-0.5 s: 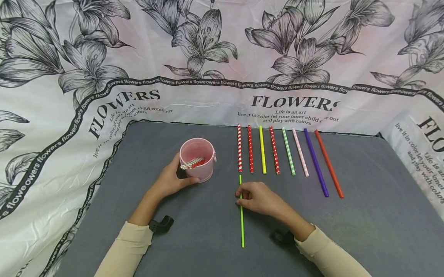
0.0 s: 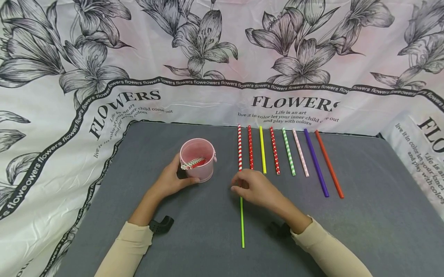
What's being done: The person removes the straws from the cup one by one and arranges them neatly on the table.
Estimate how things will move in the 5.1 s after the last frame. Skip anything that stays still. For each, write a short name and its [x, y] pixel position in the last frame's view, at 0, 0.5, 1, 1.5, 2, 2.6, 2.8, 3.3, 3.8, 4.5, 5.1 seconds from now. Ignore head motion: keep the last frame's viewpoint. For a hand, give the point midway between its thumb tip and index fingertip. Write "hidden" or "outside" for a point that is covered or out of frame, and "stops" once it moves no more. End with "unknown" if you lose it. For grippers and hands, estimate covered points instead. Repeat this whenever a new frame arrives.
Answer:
plain red straw: hidden hidden hidden hidden [195, 164] [210, 152] [219, 145] [239, 140] [246, 162] [254, 196] [256, 210]
right hand: [236, 187] [217, 168] [201, 163] [200, 167] [201, 164] [211, 154] [219, 146] [240, 133] [250, 145] [251, 176] [253, 196]

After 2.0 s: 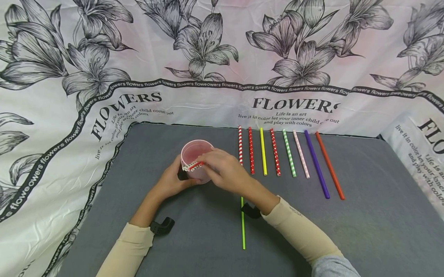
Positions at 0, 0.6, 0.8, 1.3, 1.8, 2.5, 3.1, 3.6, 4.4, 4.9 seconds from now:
plain red straw: [196, 165] [211, 153] [220, 146] [239, 141] [246, 162] [255, 197] [256, 211] stops
right hand: [202, 165] [211, 155] [220, 147] [241, 135] [250, 146] [252, 177] [254, 197] [254, 199] [242, 182] [218, 169]

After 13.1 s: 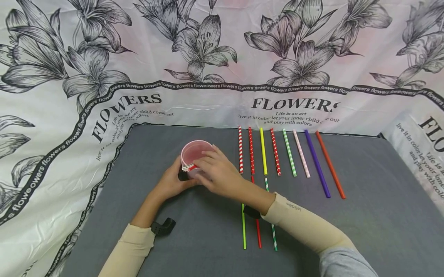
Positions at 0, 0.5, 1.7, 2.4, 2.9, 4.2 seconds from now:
plain red straw: [194, 167] [196, 166] [214, 152] [241, 143] [251, 157] [279, 197]
right hand: [199, 170] [200, 169] [214, 154] [240, 144] [253, 153] [279, 185]

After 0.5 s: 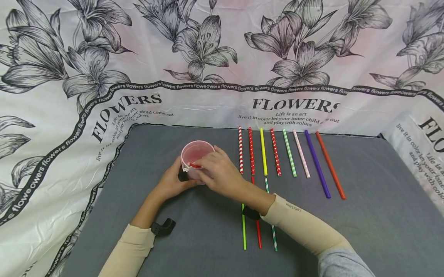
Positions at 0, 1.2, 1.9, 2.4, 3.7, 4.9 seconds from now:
plain red straw: [196, 166] [214, 152] [242, 143] [251, 157] [279, 198] [287, 216]
right hand: [200, 170] [215, 155] [240, 144] [254, 153] [279, 185] [285, 198]

